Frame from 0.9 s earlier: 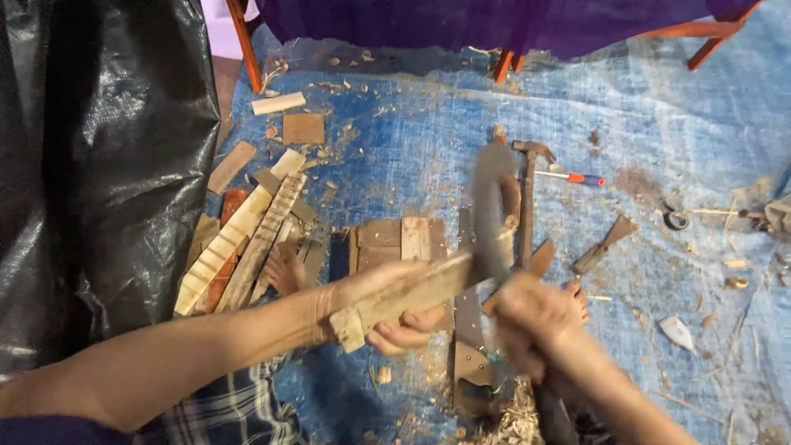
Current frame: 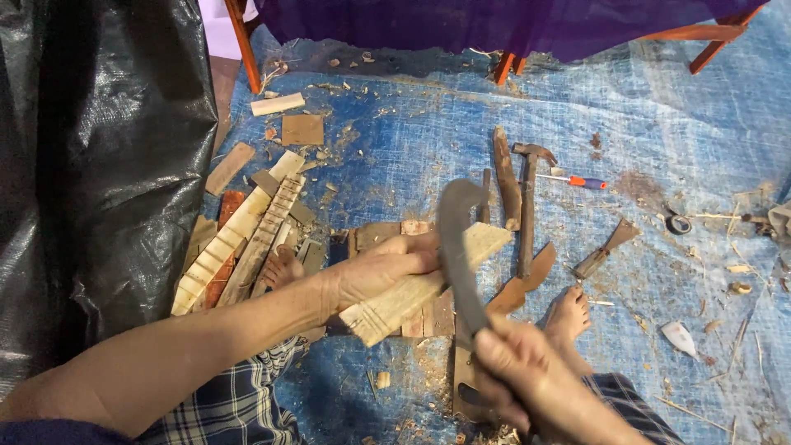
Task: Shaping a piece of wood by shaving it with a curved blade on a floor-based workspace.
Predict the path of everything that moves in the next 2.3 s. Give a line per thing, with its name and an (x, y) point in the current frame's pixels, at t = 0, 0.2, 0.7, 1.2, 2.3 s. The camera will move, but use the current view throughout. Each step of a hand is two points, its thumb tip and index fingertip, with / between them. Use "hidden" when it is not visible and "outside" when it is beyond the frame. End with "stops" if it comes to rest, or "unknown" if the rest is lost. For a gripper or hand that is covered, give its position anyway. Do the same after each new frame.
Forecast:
pale wooden plank: (420, 287) (423, 286) (430, 285) (429, 292) (435, 305)
curved billhook blade: (461, 278) (433, 287) (420, 295) (447, 269) (422, 299)
left hand: (439, 263)/(462, 254) (435, 246)/(459, 225) (434, 261)/(450, 233) (440, 269)/(454, 283) (439, 286)/(457, 257)
right hand: (482, 335)/(476, 357) (467, 357)/(472, 383) (456, 371)/(465, 397) (471, 325)/(453, 345) (463, 373)/(470, 393)

